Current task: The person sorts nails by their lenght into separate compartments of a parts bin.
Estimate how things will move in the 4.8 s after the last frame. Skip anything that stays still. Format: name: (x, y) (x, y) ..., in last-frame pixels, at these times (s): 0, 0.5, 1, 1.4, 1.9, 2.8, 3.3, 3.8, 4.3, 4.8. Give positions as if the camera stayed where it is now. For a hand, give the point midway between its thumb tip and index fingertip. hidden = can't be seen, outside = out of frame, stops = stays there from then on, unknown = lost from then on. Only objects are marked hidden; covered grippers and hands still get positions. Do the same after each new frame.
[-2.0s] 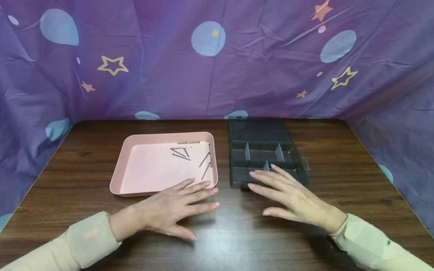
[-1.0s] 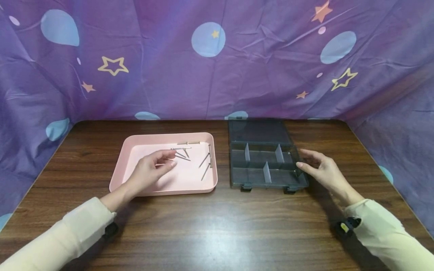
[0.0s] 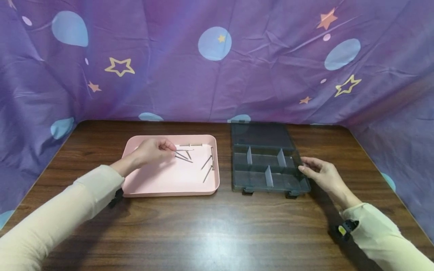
long silver nail: (184, 160) (184, 160) (184, 160) (183, 161) (184, 162) (193, 157) (224, 151) (252, 155) (268, 157) (271, 162)
left hand: (181, 152) (184, 157) (183, 158) (181, 160) (182, 161) (192, 159) (220, 154) (248, 157) (264, 158) (269, 161)

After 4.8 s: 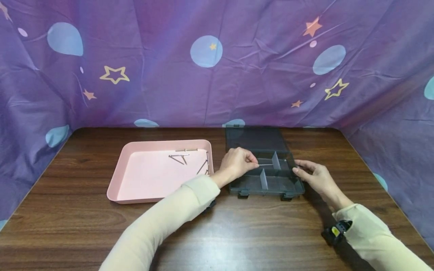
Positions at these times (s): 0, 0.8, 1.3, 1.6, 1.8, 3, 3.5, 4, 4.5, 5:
left hand: (263, 164) (262, 164) (258, 164) (241, 163) (227, 161) (175, 156) (176, 157) (176, 161) stops

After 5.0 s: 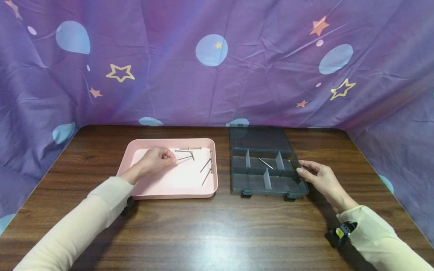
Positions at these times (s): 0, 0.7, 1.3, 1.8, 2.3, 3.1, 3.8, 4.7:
long silver nail: (184, 158) (217, 148) (256, 152) (266, 156) (266, 160) (260, 167) (260, 163) (260, 163)
left hand: (182, 161) (214, 152) (251, 154) (262, 157) (265, 161) (264, 160) (235, 153) (191, 145)

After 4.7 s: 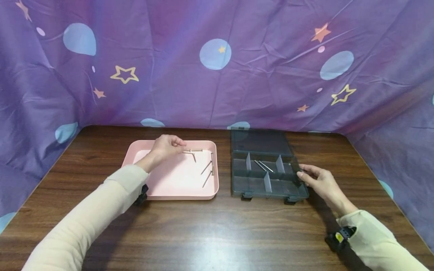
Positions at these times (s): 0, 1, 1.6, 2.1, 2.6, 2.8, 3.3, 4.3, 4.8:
long silver nail: (187, 153) (187, 153) (187, 153) (185, 153) (185, 155) (185, 156) (184, 156) (201, 152) (230, 152)
left hand: (192, 146) (186, 148) (186, 150) (186, 152) (184, 155) (183, 156) (183, 158) (201, 154) (226, 156)

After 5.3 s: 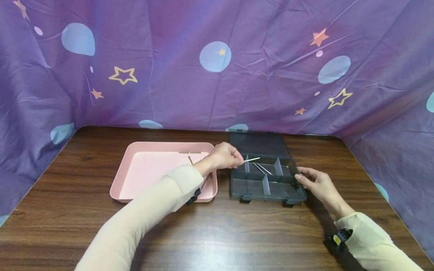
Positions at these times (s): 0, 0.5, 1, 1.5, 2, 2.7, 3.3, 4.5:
long silver nail: (252, 160) (263, 164) (267, 167) (264, 168) stops
left hand: (249, 162) (260, 166) (264, 167) (262, 169) (234, 167) (210, 180) (207, 183) (201, 181)

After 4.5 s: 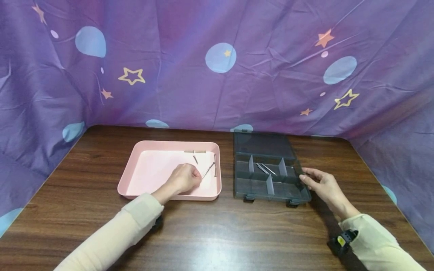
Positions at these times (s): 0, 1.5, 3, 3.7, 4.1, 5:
long silver nail: (205, 175) (259, 156) (268, 168) stops
left hand: (205, 180) (260, 163) (268, 167) (252, 165) (226, 164) (212, 172)

